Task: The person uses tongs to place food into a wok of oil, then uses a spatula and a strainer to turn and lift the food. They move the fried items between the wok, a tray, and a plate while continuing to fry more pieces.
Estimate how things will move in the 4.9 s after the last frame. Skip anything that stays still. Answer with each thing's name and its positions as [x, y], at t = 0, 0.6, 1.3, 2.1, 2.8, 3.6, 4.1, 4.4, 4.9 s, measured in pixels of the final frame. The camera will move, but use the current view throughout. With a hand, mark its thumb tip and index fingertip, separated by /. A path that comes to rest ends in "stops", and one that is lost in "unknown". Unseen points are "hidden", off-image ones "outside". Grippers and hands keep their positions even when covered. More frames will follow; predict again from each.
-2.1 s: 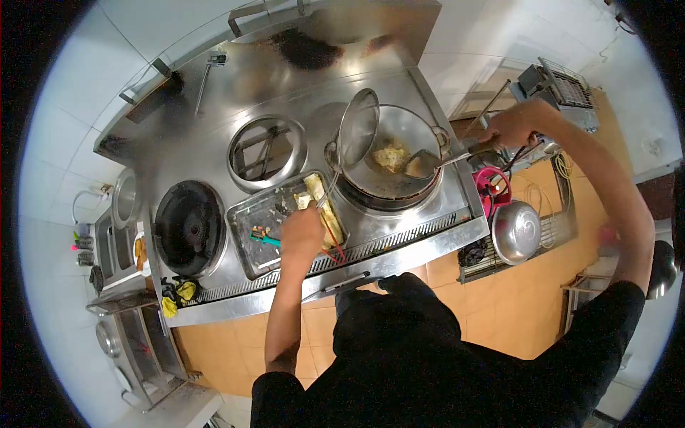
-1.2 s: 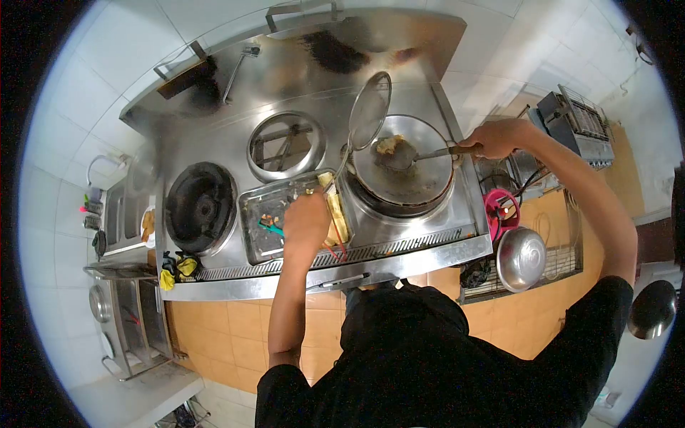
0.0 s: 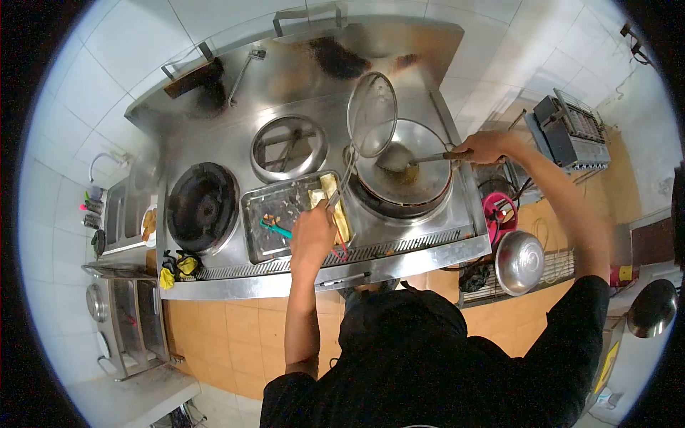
wire mesh strainer: [371, 116] [385, 116] [378, 117] [378, 118] [378, 136] [380, 141] [370, 144] [369, 144] [360, 138]
metal spatula with wooden handle: [428, 158] [459, 170] [436, 183] [451, 172] [467, 159] [473, 160] [466, 166] [456, 166] [443, 159]
left hand: [330, 209]/[327, 209] [342, 208]/[338, 207] [339, 209]/[335, 210] [339, 212]/[337, 210] [340, 219]/[337, 219] [340, 215]/[339, 214] [335, 223]/[333, 219] [330, 227]/[329, 224] [327, 224]/[323, 224]
right hand: [466, 158]/[449, 153] [498, 187]/[483, 169] [480, 209]/[470, 194] [493, 200]/[483, 184] [509, 187]/[511, 188] [515, 162]/[507, 156] [506, 155]/[492, 152] [488, 167]/[484, 160] [487, 165]/[471, 160]

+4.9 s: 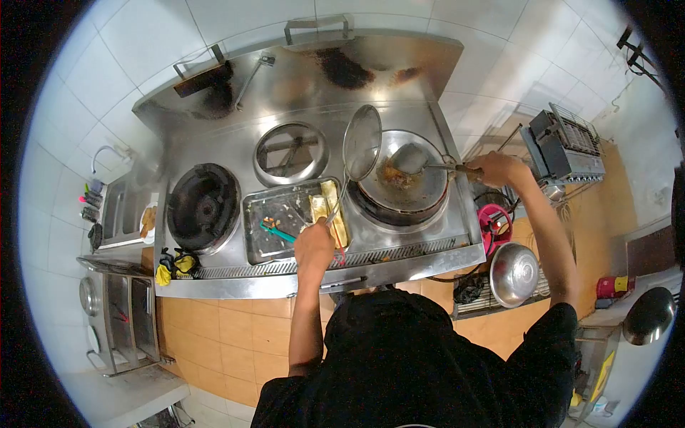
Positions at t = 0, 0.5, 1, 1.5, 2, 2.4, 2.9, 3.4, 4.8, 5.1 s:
wire mesh strainer: [363, 144] [369, 140] [369, 143] [363, 143] [370, 147] [370, 143] [377, 149] [378, 144] [385, 152] [387, 150]
metal spatula with wooden handle: [440, 167] [431, 184] [454, 195] [445, 190] [435, 187] [433, 184] [460, 198] [457, 190] [439, 194] [439, 198]
left hand: [328, 225]/[324, 226] [333, 223]/[330, 224] [334, 225]/[330, 227] [330, 228]/[327, 229] [334, 229]/[329, 231] [333, 227]/[329, 228] [339, 226]/[334, 228] [339, 222]/[334, 221] [340, 215]/[336, 215] [341, 218]/[339, 216]
right hand: [482, 172]/[467, 168] [466, 195]/[454, 187] [496, 204]/[483, 194] [486, 200]/[472, 190] [470, 201]/[458, 191] [468, 196]/[456, 185] [499, 209]/[489, 199] [502, 184]/[485, 182] [477, 208]/[467, 197] [480, 213]/[469, 201]

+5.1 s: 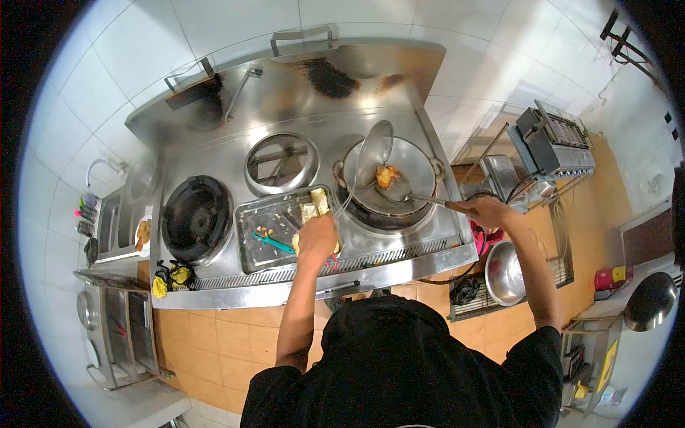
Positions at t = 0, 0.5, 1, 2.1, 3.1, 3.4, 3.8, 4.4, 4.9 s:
wire mesh strainer: [374, 155] [361, 152] [382, 167] [378, 168] [373, 164] [370, 164] [369, 158] [373, 164] [370, 165]
metal spatula with wooden handle: [427, 199] [426, 199] [436, 173] [450, 166] [435, 175] [435, 171] [434, 167] [428, 159] [421, 149]
golden fried food piece: [386, 175] [391, 181] [394, 167] [385, 169] [380, 165] [379, 165] [378, 158] [375, 158] [367, 155]
left hand: [331, 223]/[329, 221] [325, 223]/[322, 224] [342, 226]/[342, 229] [342, 233]/[344, 243] [341, 234]/[339, 239] [339, 233]/[337, 239] [338, 228]/[339, 236] [341, 230]/[339, 237] [336, 232]/[337, 242]
right hand: [468, 211]/[456, 201] [469, 215]/[455, 201] [477, 173]/[468, 168] [499, 163]/[485, 158] [489, 166]/[472, 159] [487, 164]/[470, 157] [486, 159]/[468, 152] [477, 152]/[463, 146] [471, 137]/[458, 134]

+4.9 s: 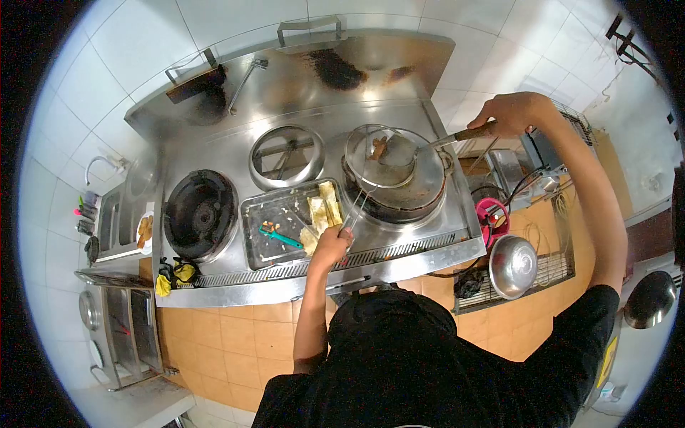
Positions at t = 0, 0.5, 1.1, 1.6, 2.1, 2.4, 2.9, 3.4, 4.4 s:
wire mesh strainer: [381, 158] [387, 159] [389, 157] [380, 156] [373, 150] [375, 148] [377, 149] [369, 145] [374, 143]
metal spatula with wooden handle: [437, 143] [427, 131] [443, 135] [437, 164] [426, 172] [425, 174] [433, 176] [432, 171] [440, 161]
golden fried food piece: [378, 148] [363, 148] [370, 144] [379, 150] [370, 147] [376, 154] [393, 163] [391, 167] [394, 173]
left hand: [347, 226]/[348, 237] [350, 226]/[353, 237] [351, 225]/[354, 235] [346, 228]/[340, 232] [338, 228]/[332, 230] [338, 226]/[332, 226] [339, 225]/[334, 226] [337, 222]/[333, 223] [342, 227]/[337, 231]
right hand: [488, 133]/[474, 129] [485, 124]/[463, 117] [502, 131]/[484, 122] [487, 167]/[472, 159] [475, 185]/[460, 173] [473, 188]/[459, 173] [472, 187]/[460, 181] [481, 185]/[475, 177] [476, 138]/[465, 138]

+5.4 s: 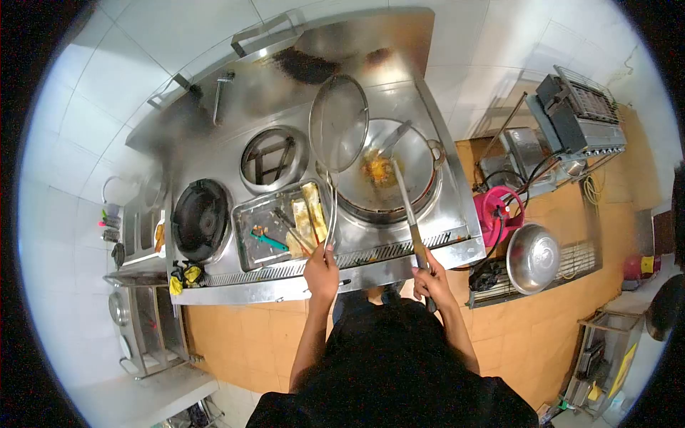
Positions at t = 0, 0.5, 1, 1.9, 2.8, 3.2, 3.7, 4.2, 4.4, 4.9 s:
wire mesh strainer: [339, 124] [330, 131] [335, 134] [346, 132] [349, 141] [346, 146] [333, 149] [339, 148] [339, 146] [337, 142]
metal spatula with wooden handle: [405, 196] [424, 193] [420, 192] [407, 192] [412, 193] [410, 194] [412, 193] [412, 193] [409, 194] [400, 192]
left hand: [329, 245]/[329, 244] [344, 261]/[346, 261] [352, 253]/[353, 256] [345, 248]/[346, 248] [346, 248]/[346, 251] [344, 253]/[344, 255] [340, 251]/[340, 253] [341, 250]/[339, 253] [339, 247]/[337, 251] [330, 242]/[327, 243]
right hand: [415, 268]/[419, 242] [429, 261]/[426, 243] [432, 259]/[429, 242] [423, 257]/[426, 234] [422, 254]/[428, 232] [421, 257]/[427, 234] [422, 256]/[429, 233] [422, 255]/[428, 233] [419, 254]/[424, 233] [411, 250]/[416, 233]

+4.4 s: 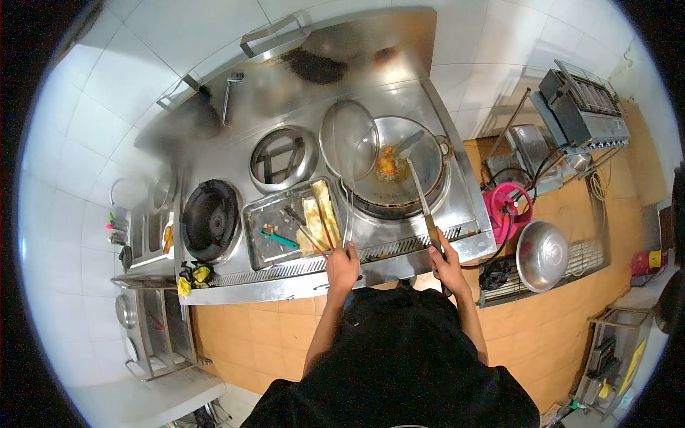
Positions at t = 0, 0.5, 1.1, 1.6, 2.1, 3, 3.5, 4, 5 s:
wire mesh strainer: [349, 141] [347, 138] [347, 140] [341, 131] [316, 153] [290, 162] [298, 159] [322, 145] [349, 130]
metal spatula with wooden handle: [418, 187] [410, 185] [412, 187] [407, 186] [371, 215] [344, 224] [353, 219] [390, 206] [451, 165]
left hand: [351, 241]/[348, 246] [341, 236]/[338, 239] [342, 237]/[339, 239] [326, 228]/[324, 232] [297, 228]/[298, 228] [285, 227]/[289, 229] [290, 227]/[294, 229] [300, 228]/[301, 228] [328, 225]/[323, 232]
right hand: [430, 246]/[435, 226] [422, 243]/[427, 226] [422, 247]/[428, 230] [413, 244]/[421, 223] [368, 269]/[382, 250] [341, 274]/[360, 257] [348, 272]/[367, 256] [380, 257]/[396, 242] [508, 168]/[490, 158]

